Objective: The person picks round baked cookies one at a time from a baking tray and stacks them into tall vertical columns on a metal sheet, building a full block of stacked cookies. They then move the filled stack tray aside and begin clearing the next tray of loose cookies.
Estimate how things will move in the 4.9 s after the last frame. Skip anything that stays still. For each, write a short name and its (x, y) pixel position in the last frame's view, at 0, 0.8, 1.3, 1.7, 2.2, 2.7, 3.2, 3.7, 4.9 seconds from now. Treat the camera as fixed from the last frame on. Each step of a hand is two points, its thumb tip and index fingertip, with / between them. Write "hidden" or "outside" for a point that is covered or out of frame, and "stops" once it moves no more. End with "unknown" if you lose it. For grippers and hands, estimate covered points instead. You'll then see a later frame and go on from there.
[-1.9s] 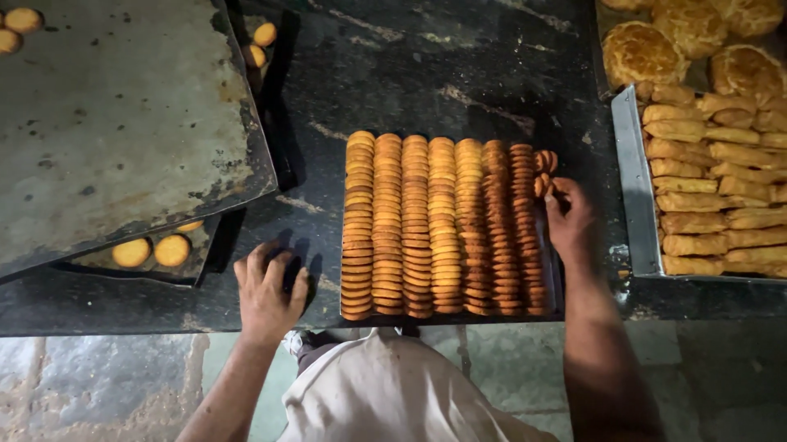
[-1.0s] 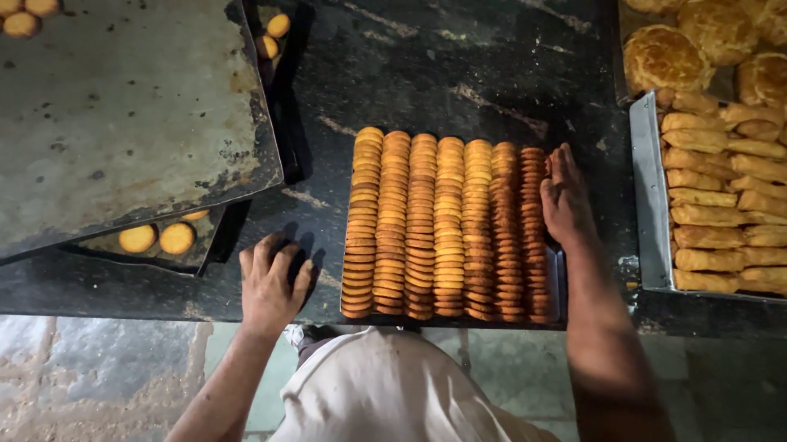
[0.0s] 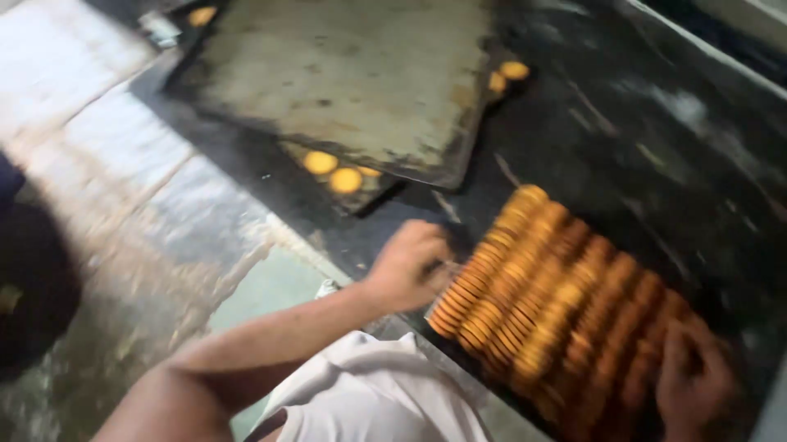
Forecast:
round cookie: hidden hidden hidden hidden (407, 104) (407, 104) (422, 117) (377, 129) (360, 144)
round cookie: hidden hidden hidden hidden (378, 121) (378, 121) (378, 121) (383, 126) (366, 137)
round cookie: hidden outside outside outside outside (400, 48) (367, 85) (294, 89) (274, 93)
left hand: (450, 273)/(445, 262) (151, 112)/(134, 24) (173, 117)/(162, 107) (182, 122)/(165, 104) (172, 113)/(162, 97) (174, 112)/(160, 96) (171, 110)/(162, 97) (175, 108)/(165, 92) (182, 109)/(164, 90)
right hand: (677, 334)/(676, 330) (534, 147)/(527, 139) (339, 6)/outside outside (377, 48)/(379, 16) (435, 85)/(451, 70) (414, 135)/(427, 106) (369, 147)/(383, 113) (376, 165)/(373, 133)

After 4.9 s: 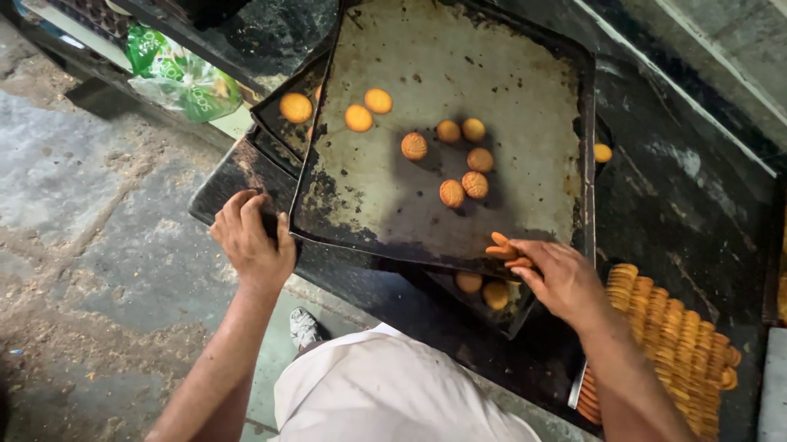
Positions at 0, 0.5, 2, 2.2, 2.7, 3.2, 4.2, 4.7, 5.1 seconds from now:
round cookie: (503, 252) (497, 246) (497, 256) (488, 264) (515, 237) (517, 243) (717, 391) (720, 385) hidden
round cookie: (500, 241) (497, 238) (489, 263) (486, 267) (512, 241) (514, 243) (712, 390) (716, 384) hidden
round cookie: (516, 262) (502, 253) (503, 252) (491, 262) (517, 234) (521, 243) (723, 394) (726, 388) hidden
left hand: (283, 215)/(263, 197) (286, 215)/(269, 203) (285, 216)/(274, 206) (285, 215)/(274, 206) (285, 216)/(275, 205) (267, 211)/(247, 197) (459, 309)/(421, 277) (457, 305)/(423, 277) (470, 307)/(440, 278)
right hand: (518, 270)/(514, 241) (517, 270)/(516, 253) (499, 260)/(499, 234) (492, 265)/(491, 248) (508, 249)/(514, 218) (524, 255)/(523, 220) (710, 386)/(721, 385) stops

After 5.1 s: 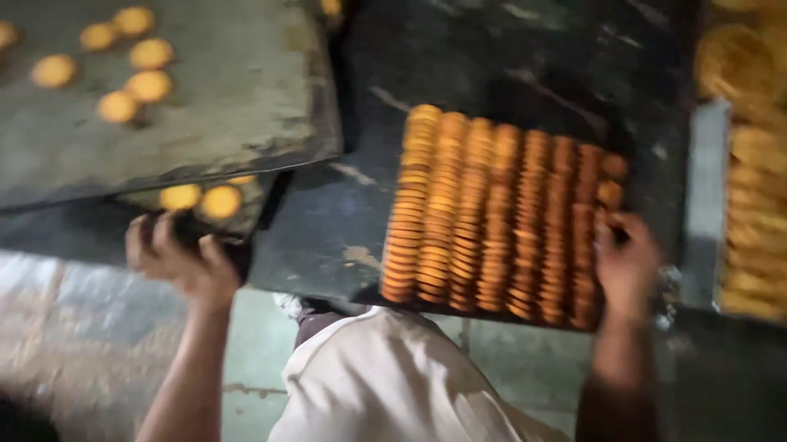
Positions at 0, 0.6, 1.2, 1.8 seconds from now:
round cookie: (150, 54) (150, 54) (150, 54) (195, 49)
round cookie: (118, 107) (118, 107) (118, 107) (204, 62)
round cookie: (149, 86) (149, 86) (188, 123) (216, 72)
left hand: (213, 233)/(169, 214) (204, 239)/(156, 216) (166, 236)/(113, 215) (167, 234)/(116, 214)
right hand: (603, 224)/(620, 219) (320, 148)/(306, 134) (212, 132)/(210, 106) (228, 80)/(227, 33)

